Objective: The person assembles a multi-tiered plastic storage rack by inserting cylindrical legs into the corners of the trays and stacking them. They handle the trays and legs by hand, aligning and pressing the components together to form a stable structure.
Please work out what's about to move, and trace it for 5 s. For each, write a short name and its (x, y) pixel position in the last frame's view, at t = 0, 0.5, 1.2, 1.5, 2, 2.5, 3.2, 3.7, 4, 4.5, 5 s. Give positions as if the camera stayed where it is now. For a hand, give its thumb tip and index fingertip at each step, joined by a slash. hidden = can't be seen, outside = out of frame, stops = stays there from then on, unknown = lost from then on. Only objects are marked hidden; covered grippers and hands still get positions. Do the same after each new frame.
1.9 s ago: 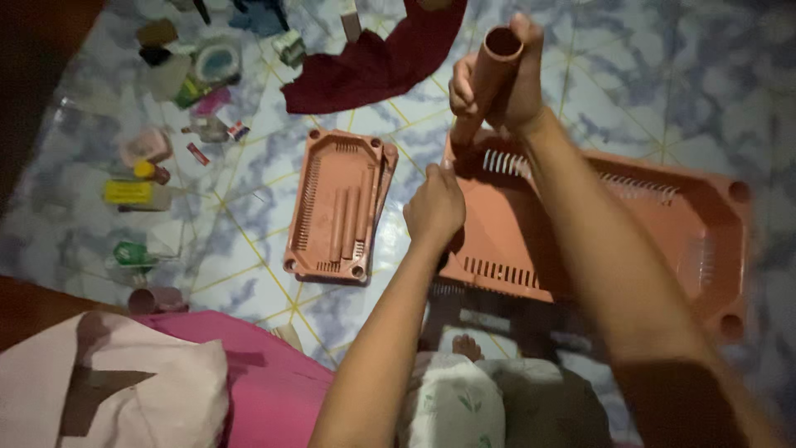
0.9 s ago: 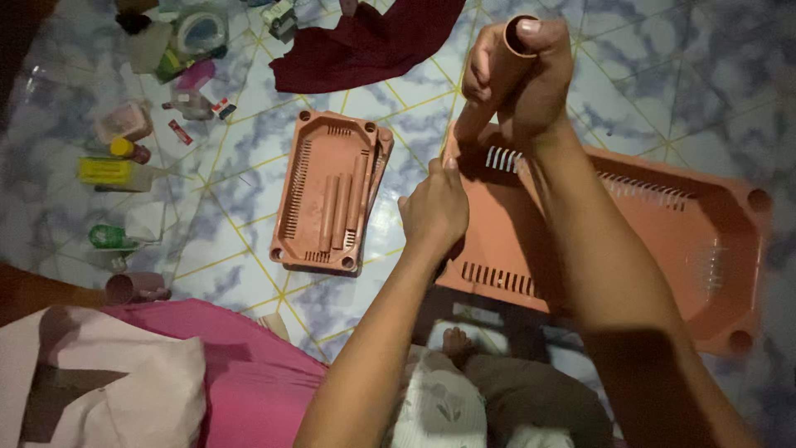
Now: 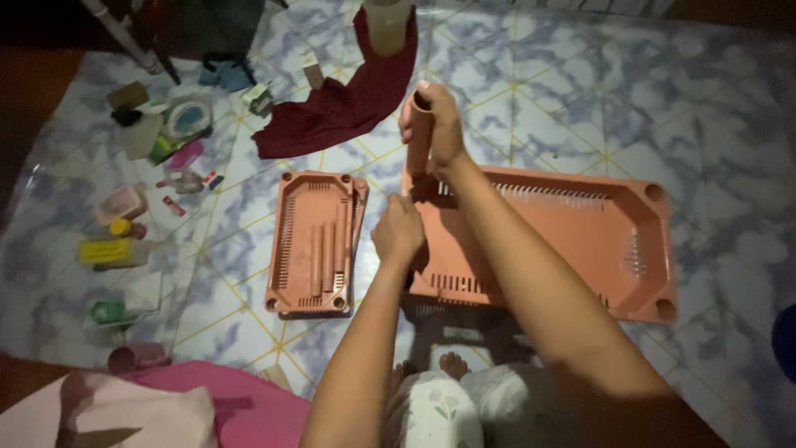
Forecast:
salmon plastic tube leg: (420, 141) (416, 136) (417, 138) (423, 133) (422, 147) (442, 97) stops
salmon plastic tube leg: (316, 260) (316, 260) (316, 260) (316, 260) (316, 260) (316, 260) (316, 260) (311, 245) (319, 215) (663, 122) (740, 125)
left hand: (405, 197)/(401, 206) (401, 195)/(397, 202) (404, 191)/(398, 195) (406, 190)/(401, 199) (412, 208)/(410, 215) (330, 245)/(338, 246) (324, 280)/(317, 288) (311, 259)/(315, 269) (302, 246)/(322, 248) (528, 179)/(510, 182) (529, 238)/(506, 228)
right hand: (426, 82)/(412, 121) (419, 97)/(408, 127) (414, 93)/(408, 129) (402, 81)/(399, 110) (413, 110)/(413, 121) (363, 175)/(375, 164) (356, 239)/(358, 251) (343, 232)/(341, 243) (326, 195)/(333, 194) (686, 83)/(665, 103) (751, 103)/(751, 102)

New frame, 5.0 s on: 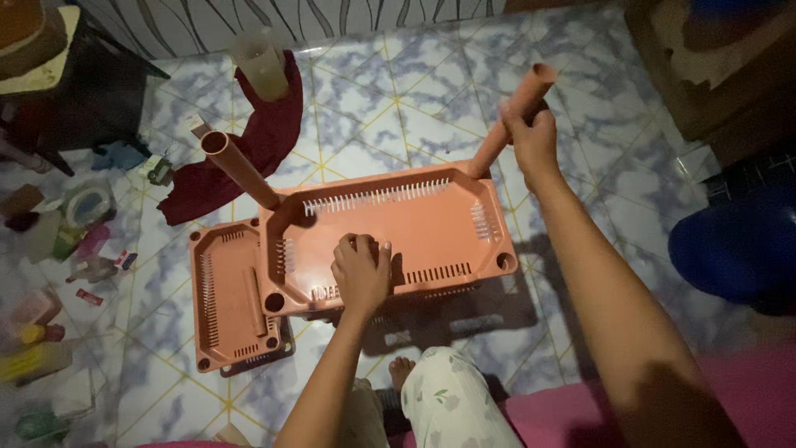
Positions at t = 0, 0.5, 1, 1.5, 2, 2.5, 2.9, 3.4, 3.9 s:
salmon plastic tube leg: (510, 121) (508, 119) (502, 123) (495, 133) stops
left hand: (388, 247)/(371, 243) (394, 244)/(377, 237) (405, 163)/(396, 170) (398, 169)/(391, 176) (400, 168)/(391, 174) (398, 167)/(389, 173) (396, 172)/(388, 177) (399, 171)/(389, 176) (315, 234)/(309, 221)
right hand: (505, 105)/(512, 102) (498, 106)/(507, 99) (526, 75)/(503, 106) (517, 89)/(496, 126) (528, 86)/(494, 123) (527, 92)/(491, 122) (530, 95)/(492, 124) (524, 96)/(492, 122) (443, 145)/(451, 131)

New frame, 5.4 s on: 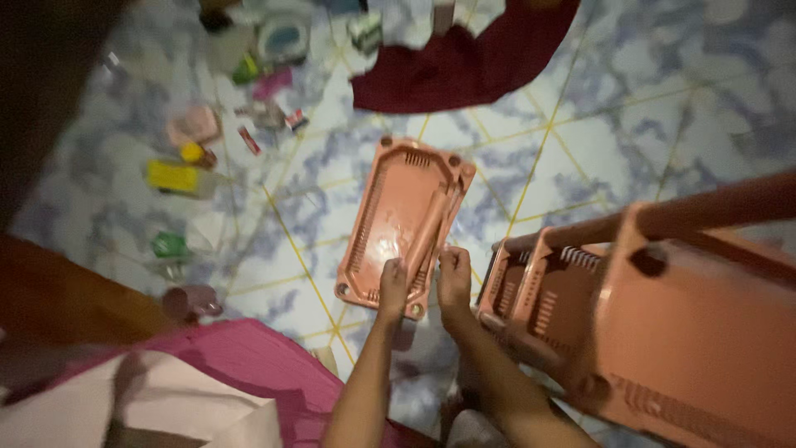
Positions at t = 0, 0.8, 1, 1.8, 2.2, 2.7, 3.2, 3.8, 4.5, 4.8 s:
salmon plastic tube leg: (424, 234) outside outside outside outside outside outside outside outside outside
left hand: (403, 261)/(405, 262) outside outside outside outside outside outside outside outside outside
right hand: (445, 245)/(441, 250) outside unknown

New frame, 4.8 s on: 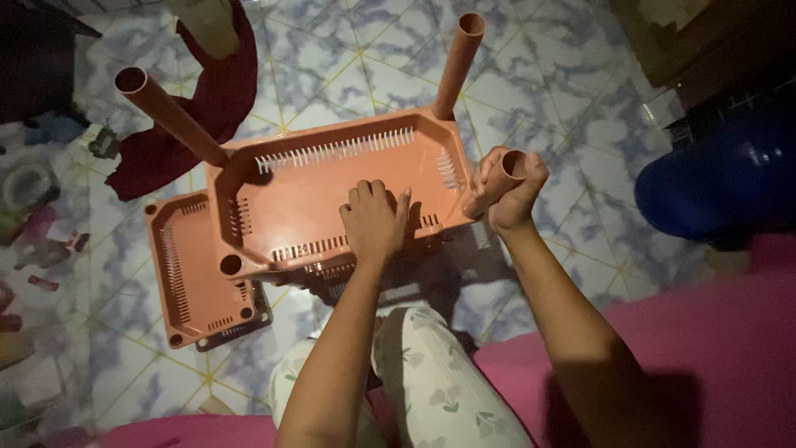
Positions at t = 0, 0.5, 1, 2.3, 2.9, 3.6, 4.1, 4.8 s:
salmon plastic tube leg: (495, 184) (497, 179) (490, 177) hidden hidden (505, 203) stops
salmon plastic tube leg: hidden hidden (176, 266) (232, 258) (173, 244) (267, 167) (268, 206) (242, 232)
left hand: (406, 195)/(379, 193) (406, 190)/(384, 186) (226, 297)/(204, 285) (245, 268)/(248, 282) (181, 270)/(205, 270) (237, 240)/(258, 207) (246, 216)/(242, 217) (262, 213)/(278, 215)
right hand: (541, 154)/(491, 181) (541, 142)/(492, 174) (508, 160)/(508, 139) (240, 263)/(246, 268) (210, 254)/(211, 262) (322, 78)/(258, 96) (291, 112)/(274, 156) (249, 148)/(235, 200)

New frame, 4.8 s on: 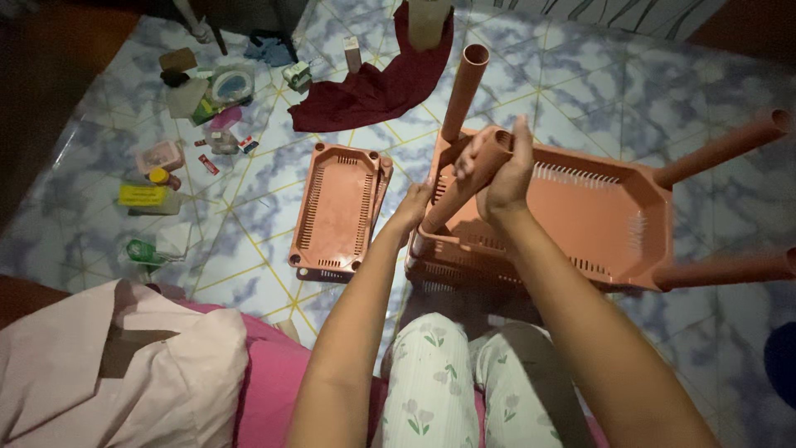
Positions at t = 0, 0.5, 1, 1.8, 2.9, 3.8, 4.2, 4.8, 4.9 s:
salmon plastic tube leg: (468, 183) (438, 200) (446, 199) (444, 196) (441, 192) (435, 198) (439, 215) stops
salmon slotted plastic tray: (337, 208) (337, 208) (337, 208) (337, 208) (337, 208) (337, 208) (337, 208) (320, 202) (319, 198)
left hand: (429, 181)/(432, 190) (433, 189)/(441, 193) (430, 187)/(432, 185) (440, 186)/(441, 167) (432, 174)/(434, 162) (403, 191)/(412, 195) (316, 267)/(322, 273) (314, 244)/(284, 270) (311, 235)/(299, 254)
right hand: (525, 117)/(480, 154) (464, 139)/(437, 181) (461, 153)/(436, 198) (466, 148)/(435, 188) (450, 144)/(431, 183) (470, 151)/(429, 188) (370, 240)/(375, 219) (370, 217)/(371, 214) (371, 211)/(372, 208)

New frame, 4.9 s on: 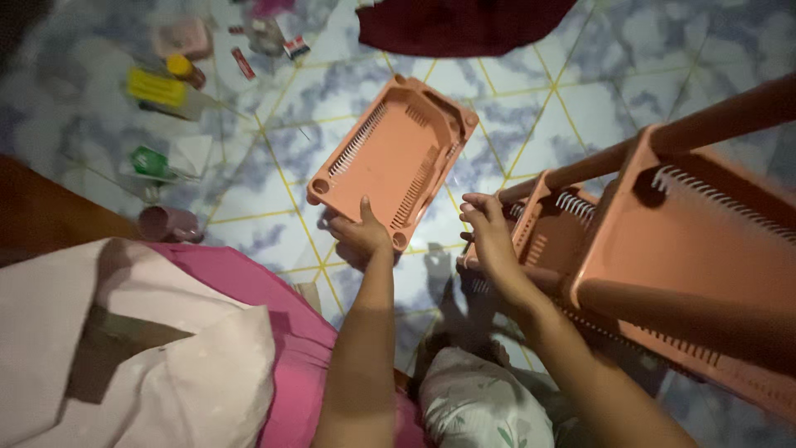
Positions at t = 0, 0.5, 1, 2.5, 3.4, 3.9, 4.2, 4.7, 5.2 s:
salmon slotted plastic tray: (389, 159) (375, 101) (394, 77) outside outside outside (788, 140) (780, 153) (780, 159)
left hand: (369, 203)/(349, 221) (335, 162)/(315, 183) (289, 180)/(257, 188) outside/(727, 94) outside/(708, 103) outside outside outside/(610, 1) outside
right hand: (467, 208)/(464, 199) (481, 142)/(479, 151) (576, 110)/(568, 105) outside outside outside outside outside outside

